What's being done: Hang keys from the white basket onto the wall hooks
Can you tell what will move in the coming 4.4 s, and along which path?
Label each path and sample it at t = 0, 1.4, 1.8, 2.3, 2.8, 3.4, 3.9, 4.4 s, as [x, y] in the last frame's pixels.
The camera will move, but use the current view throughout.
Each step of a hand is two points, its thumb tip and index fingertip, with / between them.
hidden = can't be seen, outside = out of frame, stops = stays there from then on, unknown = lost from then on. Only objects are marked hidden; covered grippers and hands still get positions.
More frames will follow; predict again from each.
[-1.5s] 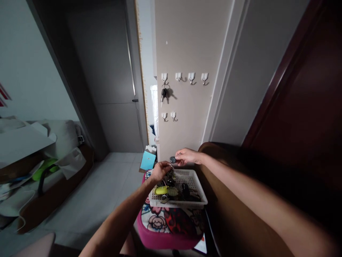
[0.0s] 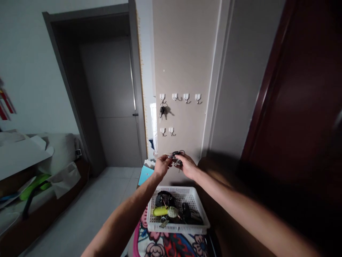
large bunch of black keys with metal clip: [176, 159] [178, 112] [175, 119] stops
bunch of keys with shiny ring and carabiner: hidden hidden hidden hidden [176, 202] [176, 176] [183, 196] [184, 196]
left hand: [171, 157]/[173, 159] [163, 145]/[165, 142] [165, 165]/[168, 162] [164, 201]/[167, 196] [172, 201]/[173, 200] [173, 182]/[174, 182] [176, 207]/[177, 202] [175, 208]/[177, 206]
right hand: [176, 156]/[175, 154] [178, 100]/[176, 103] [177, 121]/[176, 120] [186, 209]/[182, 206] [182, 207]/[179, 205] [178, 171]/[177, 174] [184, 197]/[181, 194] [185, 195]/[182, 194]

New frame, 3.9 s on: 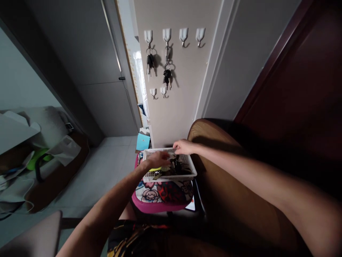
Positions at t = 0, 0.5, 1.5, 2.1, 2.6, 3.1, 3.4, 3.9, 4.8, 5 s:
bunch of keys with shiny ring and carabiner: [175, 154] [176, 155] [167, 141] [174, 130] [188, 66] [184, 68] [181, 69] stops
key with round black fob: hidden hidden hidden hidden hidden hidden hidden hidden [163, 156] [162, 147]
yellow-green and white plush keychain: [159, 168] [159, 168] [159, 168] [159, 168] [159, 168] [159, 168] [159, 168] [159, 164] [179, 161] [178, 157]
left hand: [169, 163]/[170, 160] [168, 164]/[170, 162] [166, 133]/[164, 134] [164, 135]/[164, 130] [166, 117]/[168, 113] [161, 126]/[163, 122] [157, 149]/[159, 145] [151, 162]/[157, 155] [164, 158]/[164, 153] [160, 151]/[160, 146]
right hand: [176, 155]/[174, 153] [177, 154]/[174, 153] [173, 141]/[170, 139] [175, 121]/[174, 125] [188, 53]/[186, 59] unknown

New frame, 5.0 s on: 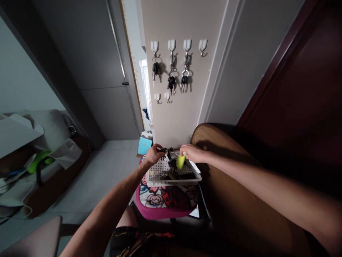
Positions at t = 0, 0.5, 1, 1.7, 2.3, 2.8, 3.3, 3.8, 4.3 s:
key with round black fob: [165, 151] [164, 156] [164, 161] [162, 155] [169, 147] [173, 145] [181, 137] [198, 69] [198, 70]
yellow-green and white plush keychain: [181, 161] [185, 156] [185, 163] [182, 157] [182, 168] stops
left hand: [163, 155]/[162, 149] [172, 172]/[171, 168] [160, 163]/[164, 162] [160, 154]/[162, 152] [170, 149]/[168, 147] [170, 149]/[169, 146] [166, 150]/[166, 148] [172, 133]/[174, 131] [164, 144]/[166, 142]
right hand: [187, 155]/[181, 158] [188, 149]/[185, 150] [188, 167]/[183, 164] [185, 158]/[181, 158] [174, 151]/[173, 151] [179, 139]/[179, 141] [184, 128]/[184, 131] [203, 58]/[200, 61] [204, 62]/[201, 63]

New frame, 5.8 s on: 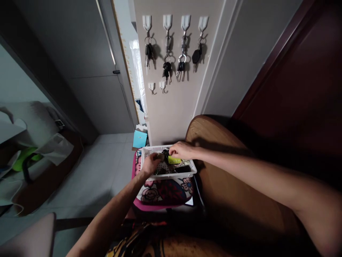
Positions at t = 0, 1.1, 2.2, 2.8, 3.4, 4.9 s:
black square fob with leather strap: [181, 169] [168, 155] [172, 145] [172, 137] [163, 135] [163, 111]
left hand: [160, 160]/[161, 156] [160, 162]/[160, 164] [169, 151]/[170, 141] [153, 134]/[156, 132] [164, 115]/[169, 109] [164, 160]/[167, 151]
right hand: [173, 157]/[170, 157] [172, 160]/[172, 159] [172, 134]/[172, 138] [175, 127]/[175, 130] [168, 114]/[164, 113] [182, 163]/[178, 158]

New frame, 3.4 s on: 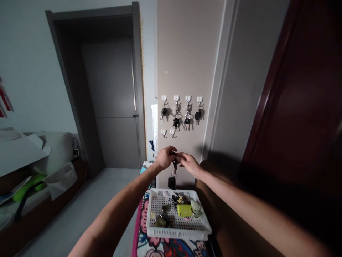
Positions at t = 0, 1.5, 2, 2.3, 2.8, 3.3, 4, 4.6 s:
black square fob with leather strap: [173, 178] [172, 154] stops
small bunch of dark keys: hidden hidden [173, 208] [180, 204] [176, 189] [173, 184] [172, 182] [170, 162]
left hand: [174, 158]/[178, 153] [172, 209]/[175, 198] [167, 212]/[169, 213] [173, 214]/[182, 207] [173, 202]/[175, 196] [171, 180]/[173, 182] [172, 180]/[171, 178] [164, 171]/[164, 168]
right hand: [178, 158]/[174, 156] [192, 216]/[187, 209] [189, 201]/[186, 201] [190, 207]/[183, 203] [179, 187]/[179, 189] [178, 178]/[176, 179] [177, 181]/[175, 181] [173, 159]/[172, 161]

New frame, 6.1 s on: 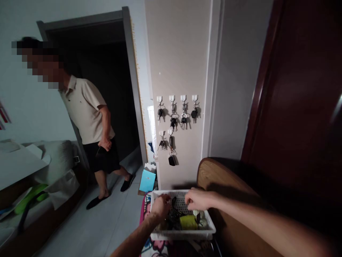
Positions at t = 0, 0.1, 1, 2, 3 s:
left hand: [168, 205]/[172, 200] [165, 189]/[168, 182] [167, 165]/[168, 157] [178, 216]/[180, 212] [164, 113]/[161, 113]
right hand: [192, 209]/[188, 209] [188, 204]/[183, 203] [190, 204]/[184, 201] [193, 221]/[188, 219] [178, 109]/[177, 110]

